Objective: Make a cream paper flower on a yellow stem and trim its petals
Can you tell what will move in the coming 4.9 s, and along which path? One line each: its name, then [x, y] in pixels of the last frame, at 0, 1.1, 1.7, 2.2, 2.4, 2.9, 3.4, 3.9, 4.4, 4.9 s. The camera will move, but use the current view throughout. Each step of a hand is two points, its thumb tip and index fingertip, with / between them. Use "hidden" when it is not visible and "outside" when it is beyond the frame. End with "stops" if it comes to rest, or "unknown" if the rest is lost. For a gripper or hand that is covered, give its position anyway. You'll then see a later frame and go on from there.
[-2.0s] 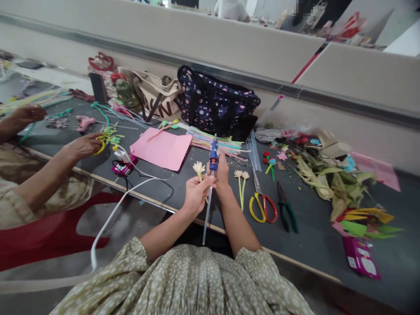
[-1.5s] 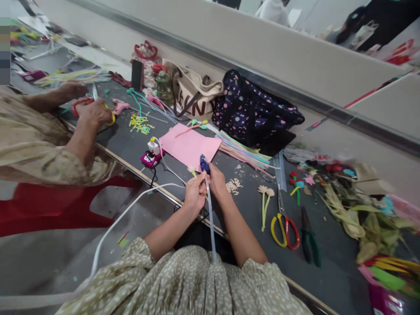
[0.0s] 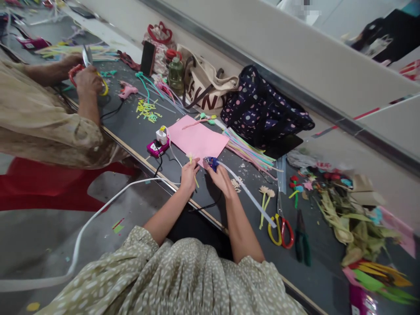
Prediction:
blue hot glue gun: [212, 164] [271, 194] [275, 205] [274, 204] [269, 203] [268, 201] [269, 203] [272, 204] [269, 204] [267, 204]
cream paper flower on a yellow stem: [194, 170] [228, 173] [239, 179] stops
left hand: [198, 158]/[198, 160] [232, 173]/[228, 177] [245, 180]/[238, 182] [247, 181]/[234, 183] [247, 181]/[236, 182] stops
right hand: [209, 166]/[206, 166] [263, 198]/[257, 197] [264, 207]/[265, 205] [264, 207]/[267, 204] [261, 208]/[264, 204] [259, 204]/[259, 201] [260, 203]/[261, 202] [263, 203]/[263, 205] [260, 205]/[258, 204] [257, 204]/[258, 206]

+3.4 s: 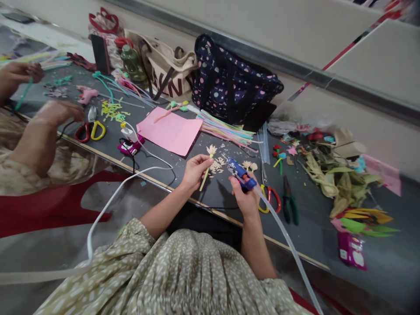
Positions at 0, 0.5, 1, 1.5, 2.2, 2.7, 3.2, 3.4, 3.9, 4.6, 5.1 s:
blue hot glue gun: [241, 176] [245, 176] [242, 177] [240, 178] [237, 178] [237, 178] [236, 178] [235, 179] stops
right hand: [232, 178]/[236, 177] [235, 178]/[237, 180] [233, 180]/[233, 180] [230, 180]/[233, 181] [228, 180]/[231, 182] [228, 180]/[231, 182] [227, 181]/[229, 180] [227, 181]/[229, 180] [226, 182]/[228, 181] [225, 180]/[227, 180] [226, 180]/[229, 184]

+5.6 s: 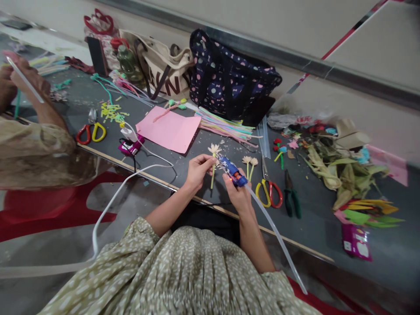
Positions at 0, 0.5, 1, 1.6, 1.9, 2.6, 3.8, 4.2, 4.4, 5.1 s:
blue hot glue gun: [233, 171] [233, 172] [232, 171] [247, 167] [239, 158] hidden [238, 153] [236, 154] [235, 154] [248, 155]
cream paper flower on a yellow stem: [214, 162] [214, 162] [214, 161] [203, 157] [201, 160] [201, 160] [211, 174] [211, 173] stops
left hand: [217, 159]/[215, 162] [218, 159]/[215, 162] [217, 159]/[215, 161] [205, 154]/[203, 156] [205, 158]/[203, 160] [203, 159]/[202, 161] [217, 169]/[215, 171] [218, 169]/[216, 171] [218, 169]/[216, 171] [217, 166]/[214, 168]
right hand: [225, 175]/[230, 180] [225, 175]/[230, 181] [224, 175]/[230, 180] [236, 169]/[239, 171] [229, 161]/[231, 162] unknown

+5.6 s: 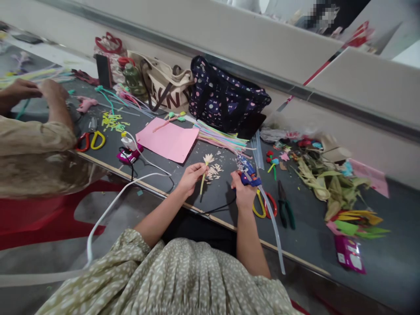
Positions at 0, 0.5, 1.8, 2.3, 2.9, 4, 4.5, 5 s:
blue hot glue gun: [247, 173] [245, 174] [240, 177] [240, 178] [241, 178] [236, 180] [236, 180] [227, 182]
right hand: [233, 172]/[236, 175] [233, 175]/[234, 178] [228, 179]/[230, 181] [227, 180]/[229, 182] [228, 180]/[231, 182] [225, 183]/[227, 184] [225, 183]/[226, 184] [217, 186]/[220, 186]

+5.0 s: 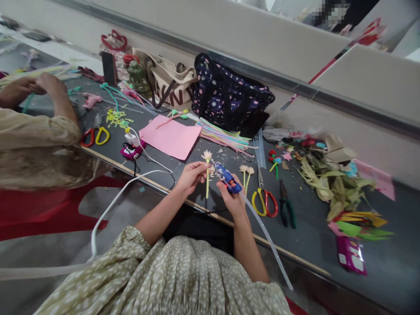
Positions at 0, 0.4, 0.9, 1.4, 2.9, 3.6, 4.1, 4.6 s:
blue hot glue gun: [228, 179] [226, 179] [227, 179] [227, 179] [234, 167] [222, 166] [232, 166] [239, 170]
cream paper flower on a yellow stem: [208, 168] [209, 169] [210, 170] [210, 169] [192, 164] [191, 163] [205, 165] [211, 167]
left hand: [210, 165]/[210, 167] [212, 167]/[210, 170] [213, 167]/[211, 171] [213, 167]/[211, 170] [195, 160]/[195, 161] [193, 159]/[193, 162] [208, 162]/[206, 165] [213, 164]/[213, 166]
right hand: [218, 182]/[221, 183] [217, 183]/[221, 184] [218, 182]/[224, 186] [217, 182]/[224, 187] [227, 170]/[229, 169] [220, 172]/[224, 169] [221, 167]/[224, 167] [224, 169]/[226, 170]

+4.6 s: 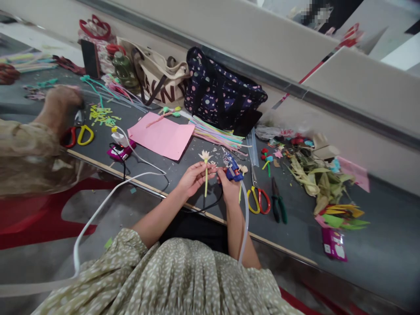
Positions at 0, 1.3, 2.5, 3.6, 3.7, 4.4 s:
blue hot glue gun: [234, 170] [231, 168] [230, 170] [260, 175] [258, 177] [249, 180]
cream paper flower on a yellow stem: [206, 168] [202, 183] [203, 186] [206, 172] [205, 171] [203, 167]
left hand: [208, 165]/[208, 167] [208, 182]/[206, 185] [209, 184]/[208, 188] [208, 170]/[205, 172] [209, 169]/[205, 172] [206, 165]/[205, 167]
right hand: [219, 169]/[220, 170] [219, 175]/[224, 174] [218, 177]/[223, 175] [242, 174]/[243, 176] [240, 176]/[241, 177] [234, 181]/[237, 181]

